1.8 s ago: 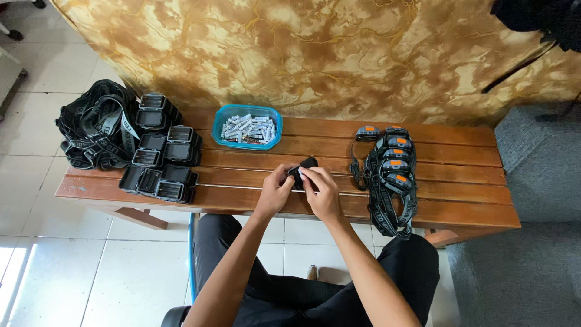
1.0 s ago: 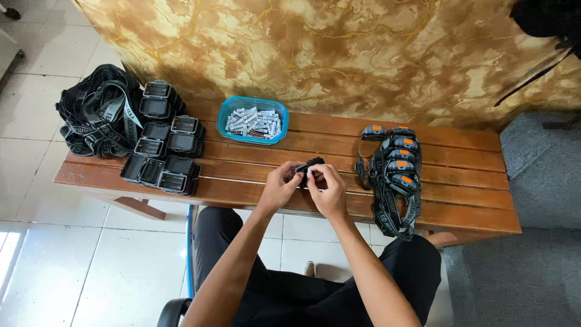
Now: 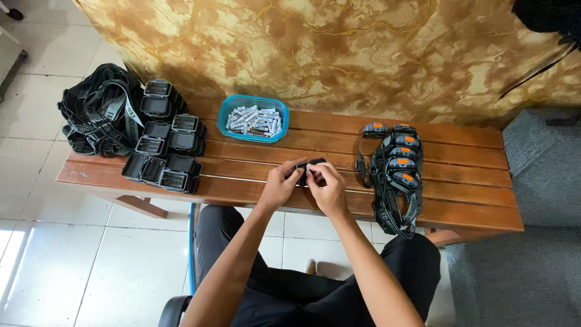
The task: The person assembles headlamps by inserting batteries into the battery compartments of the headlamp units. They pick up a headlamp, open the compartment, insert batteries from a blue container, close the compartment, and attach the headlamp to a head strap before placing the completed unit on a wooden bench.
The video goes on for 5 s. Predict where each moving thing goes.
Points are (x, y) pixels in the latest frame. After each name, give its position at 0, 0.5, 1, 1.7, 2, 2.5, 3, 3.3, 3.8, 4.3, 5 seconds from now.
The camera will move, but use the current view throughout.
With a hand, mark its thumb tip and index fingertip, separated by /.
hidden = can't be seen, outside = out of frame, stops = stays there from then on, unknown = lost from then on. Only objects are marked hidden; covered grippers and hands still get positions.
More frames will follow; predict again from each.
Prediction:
left hand: (302, 169)/(308, 158) (301, 168)/(309, 156) (310, 158)/(315, 145) (310, 169)/(315, 156) (317, 179)/(318, 158) (309, 168)/(317, 167) (305, 165)/(314, 168) (303, 162)/(314, 165) (305, 157)/(316, 162) (304, 158)/(315, 162) (307, 161)/(309, 158)
right hand: (308, 171)/(308, 166) (315, 170)/(313, 166) (318, 166)/(326, 157) (320, 179)/(322, 162) (320, 179)/(320, 163) (319, 181)/(321, 169) (316, 176)/(317, 171) (315, 175)/(320, 164) (316, 174)/(318, 161) (314, 177)/(316, 161) (309, 148)/(315, 134)

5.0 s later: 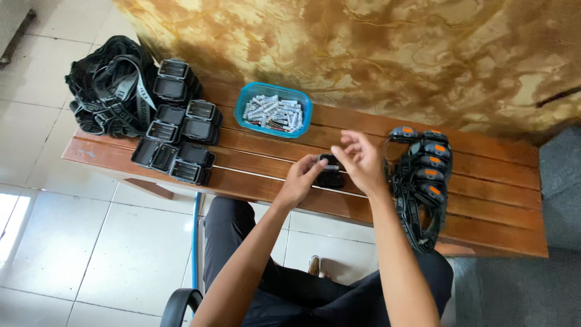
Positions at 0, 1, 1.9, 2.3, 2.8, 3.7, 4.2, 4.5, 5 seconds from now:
white AAA battery: hidden hidden (370, 175) (360, 174) (353, 172) (337, 169) (337, 166) (337, 166) (343, 168)
left hand: (326, 161)/(328, 158) (329, 163)/(329, 158) (326, 160)/(329, 154) (326, 161)/(330, 152) (333, 166)/(335, 155) (335, 172)/(336, 152) (332, 170)/(336, 158) (322, 165)/(330, 168) (330, 165)/(335, 157)
right hand: (331, 150)/(339, 134) (286, 118)/(292, 115) (360, 178)/(366, 170) (358, 179)/(362, 168) (350, 176)/(350, 165) (337, 170)/(336, 162) (338, 167)/(337, 162) (336, 169)/(337, 163) (342, 165)/(345, 162)

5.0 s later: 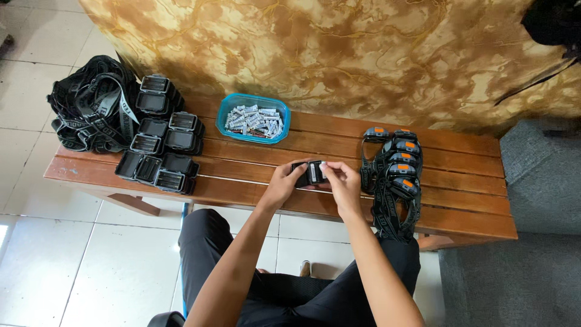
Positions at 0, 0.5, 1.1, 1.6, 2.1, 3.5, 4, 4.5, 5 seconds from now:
black and gray headlamp with orange button: (309, 174) (309, 175) (309, 176) (308, 172) (310, 177) (261, 162) (260, 162) (281, 169) (301, 177)
white AAA battery: (312, 174) (314, 175) (313, 176) (313, 172) (313, 175) (265, 162) (265, 162) (283, 167) (306, 177)
white AAA battery: (322, 169) (321, 172) (318, 175) (317, 172) (318, 174) (269, 162) (268, 161) (288, 167) (309, 177)
white AAA battery: hidden hidden hidden hidden hidden hidden (269, 111) (324, 174) (316, 178)
left hand: (309, 166)/(314, 159) (311, 168)/(314, 164) (313, 168)/(315, 165) (314, 166)/(317, 163) (312, 170)/(314, 162) (265, 157)/(261, 154) (260, 154)/(257, 148) (284, 169)/(278, 156) (307, 178)/(304, 167)
right hand: (321, 167)/(324, 164) (323, 169)/(323, 164) (320, 174)/(318, 168) (322, 176)/(321, 165) (313, 181)/(319, 168) (261, 132)/(259, 126) (269, 117)/(266, 104) (326, 172)/(329, 166) (316, 185)/(319, 185)

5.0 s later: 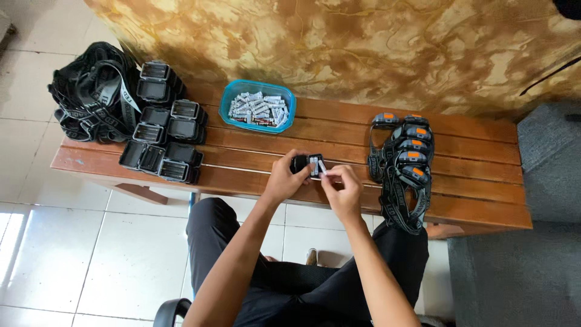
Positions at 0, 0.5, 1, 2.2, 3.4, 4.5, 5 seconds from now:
right hand: (322, 174)/(326, 174) (322, 174)/(319, 171) (317, 177)/(325, 158) (315, 180)/(325, 147) (316, 176)/(319, 154) stops

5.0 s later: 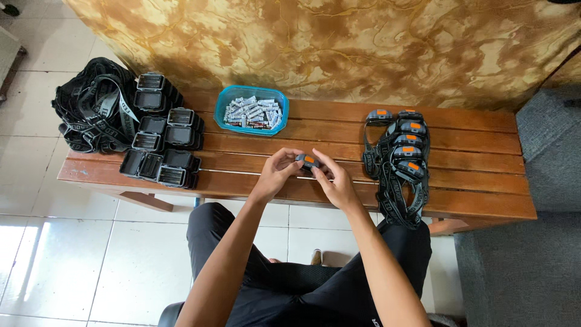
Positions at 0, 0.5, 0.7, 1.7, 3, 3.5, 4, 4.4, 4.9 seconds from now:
black head strap with gray lettering: hidden hidden hidden hidden (90, 111) (44, 67) (139, 83) (289, 189) (312, 171)
left hand: (304, 161)/(304, 150) (308, 175)/(309, 154) (307, 175)/(308, 155) (303, 161)/(305, 161) (107, 118)/(83, 128) outside (99, 75)/(79, 63) (294, 187)/(296, 163) (262, 171)/(268, 168)
right hand: (314, 168)/(311, 151) (315, 171)/(313, 156) (314, 169)/(312, 156) (315, 167)/(312, 156) (325, 161)/(328, 155) (325, 161)/(327, 155) (331, 160)/(334, 156) (286, 198)/(287, 166) (363, 163)/(356, 152)

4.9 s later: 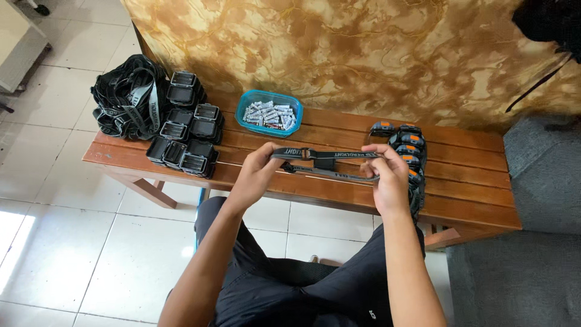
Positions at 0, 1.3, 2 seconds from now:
black head strap with gray lettering: (325, 162) (327, 184) (321, 192)
left hand: (282, 157)/(288, 154) (315, 194)/(318, 165) (323, 200)/(327, 175)
right hand: (370, 160)/(364, 149) (354, 194)/(351, 170) (357, 184)/(354, 189)

